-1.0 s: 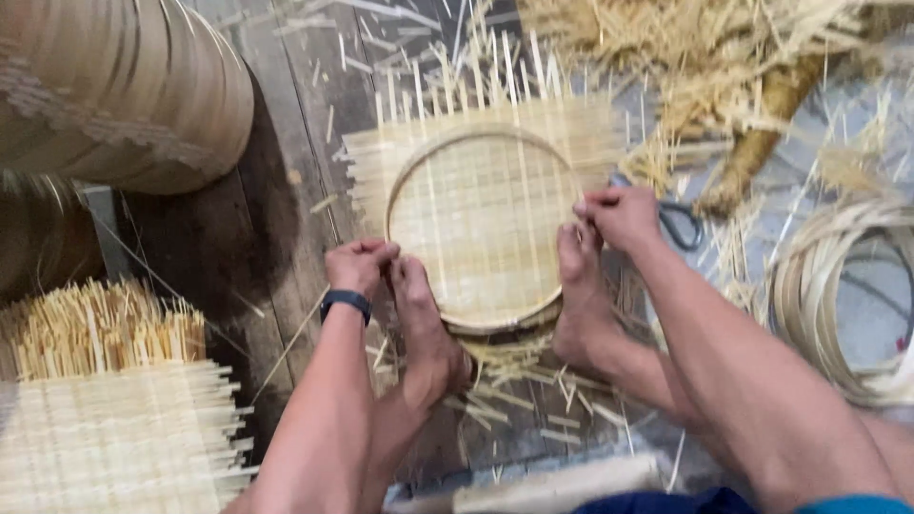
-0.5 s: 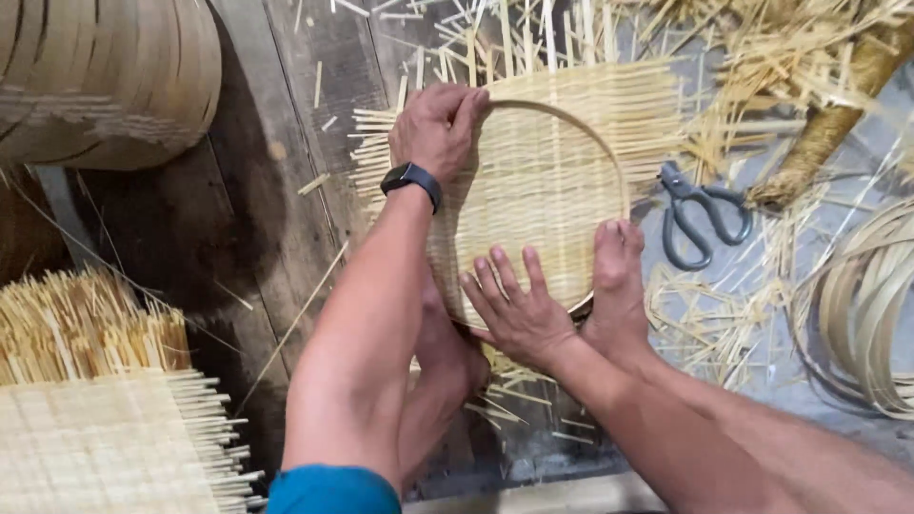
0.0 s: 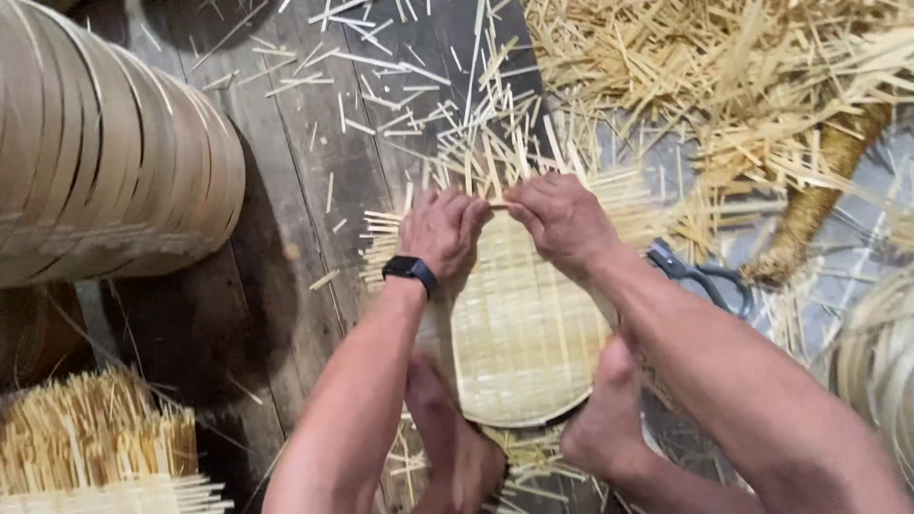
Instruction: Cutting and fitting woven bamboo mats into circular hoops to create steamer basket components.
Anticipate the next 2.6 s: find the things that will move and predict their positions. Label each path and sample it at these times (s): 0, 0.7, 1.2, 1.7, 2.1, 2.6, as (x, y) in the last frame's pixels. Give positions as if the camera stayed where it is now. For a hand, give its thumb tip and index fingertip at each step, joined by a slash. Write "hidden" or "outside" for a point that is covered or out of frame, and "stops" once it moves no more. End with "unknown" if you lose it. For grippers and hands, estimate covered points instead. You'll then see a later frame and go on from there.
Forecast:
thin bamboo hoop: (526, 313) (526, 316) (521, 319) (501, 354) (521, 320) (512, 305)
woven bamboo mat: (523, 307) (526, 313) (522, 311) (502, 350) (521, 319) (519, 313)
left hand: (480, 203)/(477, 207) (433, 221)/(424, 255) (419, 228)/(410, 232) (261, 429)/(252, 396) (405, 295)/(415, 297) (369, 297)/(408, 285)
right hand: (508, 213)/(506, 186) (572, 211)/(572, 216) (487, 424)/(469, 378) (722, 336)/(720, 318) (624, 295)/(629, 304) (665, 295)/(644, 296)

